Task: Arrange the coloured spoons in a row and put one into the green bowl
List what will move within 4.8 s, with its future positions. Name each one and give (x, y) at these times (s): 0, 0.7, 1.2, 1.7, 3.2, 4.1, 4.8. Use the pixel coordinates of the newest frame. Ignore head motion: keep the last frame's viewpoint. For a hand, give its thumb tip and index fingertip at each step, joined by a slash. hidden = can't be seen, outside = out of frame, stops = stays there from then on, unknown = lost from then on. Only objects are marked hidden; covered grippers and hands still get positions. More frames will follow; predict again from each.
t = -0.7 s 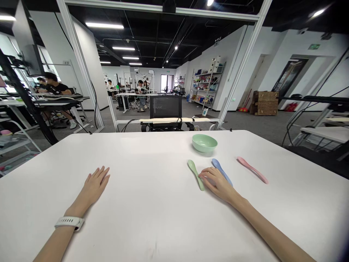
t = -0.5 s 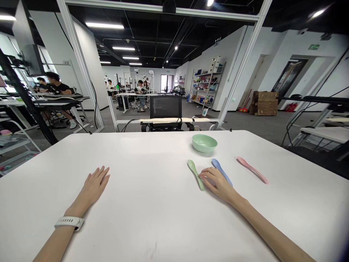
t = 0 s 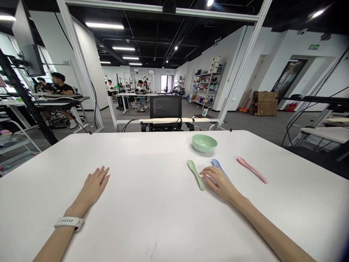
blue plastic spoon: (221, 170) (221, 170) (221, 170) (224, 166) (209, 147) (216, 160) (223, 172)
right hand: (206, 174)/(201, 175) (225, 167)/(220, 164) (227, 165)/(223, 164) (223, 168)/(220, 163) (225, 171)/(220, 167) unknown

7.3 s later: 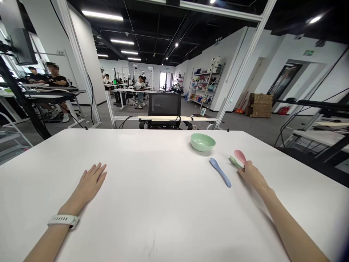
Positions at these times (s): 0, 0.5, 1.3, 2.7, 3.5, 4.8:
pink plastic spoon: (245, 162) (249, 162) (254, 155) (196, 170) stops
right hand: (241, 168)/(242, 166) (244, 168)/(244, 166) (247, 155)/(244, 160) (193, 168)/(198, 176) (190, 168)/(196, 177) (222, 159)/(216, 154)

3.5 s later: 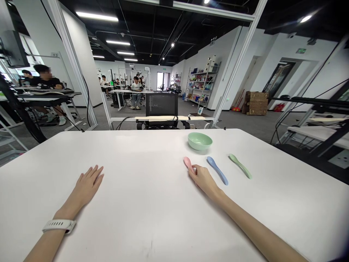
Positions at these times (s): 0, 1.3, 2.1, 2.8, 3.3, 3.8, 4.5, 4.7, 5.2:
blue plastic spoon: (217, 170) (217, 170) (217, 170) (216, 169) (214, 142) (210, 143) (205, 143) stops
right hand: (188, 168)/(194, 176) (219, 158)/(213, 153) (219, 163)/(213, 160) (212, 164)/(213, 160) (211, 143)/(211, 138) unknown

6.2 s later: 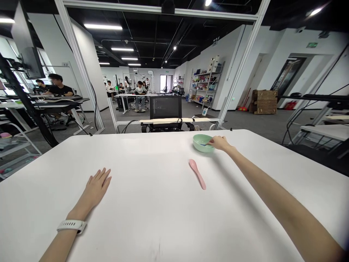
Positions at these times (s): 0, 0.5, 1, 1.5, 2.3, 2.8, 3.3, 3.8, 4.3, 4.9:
blue plastic spoon: (208, 144) (245, 146) (248, 160) (226, 164) (233, 162) (250, 166) stops
green plastic spoon: (250, 168) (250, 168) (244, 166) (223, 170) stops
right hand: (205, 142)/(210, 145) (240, 148)/(242, 152) (239, 165)/(247, 167) (219, 170)/(228, 172) (224, 165)/(233, 169) (252, 168)/(250, 169) (248, 162)/(250, 170) (247, 161)/(249, 171) (248, 163)/(250, 168) (247, 162)/(250, 167)

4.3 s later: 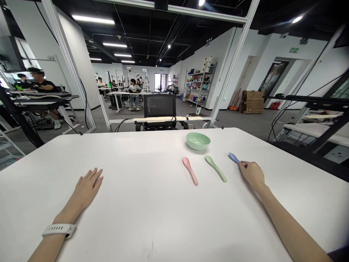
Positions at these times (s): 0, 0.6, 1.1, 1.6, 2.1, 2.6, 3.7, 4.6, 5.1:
blue plastic spoon: (240, 162) (240, 162) (240, 162) (239, 163) (239, 163) (239, 163) (240, 163) (202, 142) (204, 143)
right hand: (237, 159)/(239, 164) (236, 158)/(238, 163) (239, 161)/(240, 163) (236, 158)/(235, 154) (219, 163)/(213, 160) (219, 163)/(214, 160) (235, 160)/(235, 163) (200, 141)/(199, 142) (216, 137)/(211, 136)

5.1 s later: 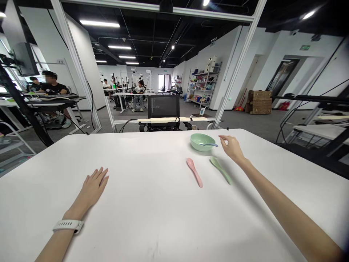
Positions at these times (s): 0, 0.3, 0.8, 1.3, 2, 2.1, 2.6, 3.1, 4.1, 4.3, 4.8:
blue plastic spoon: (209, 144) (209, 144) (209, 144) (207, 144) (228, 141) (234, 147) (246, 164) stops
right hand: (221, 138)/(216, 137) (228, 160)/(223, 157) (226, 165)/(220, 163) (208, 141)/(208, 142) (227, 142)/(226, 141) (234, 149)/(233, 148) (247, 166)/(244, 166) (250, 167)/(246, 167) (243, 161)/(244, 161) (220, 160)/(220, 163) (195, 168)/(197, 174)

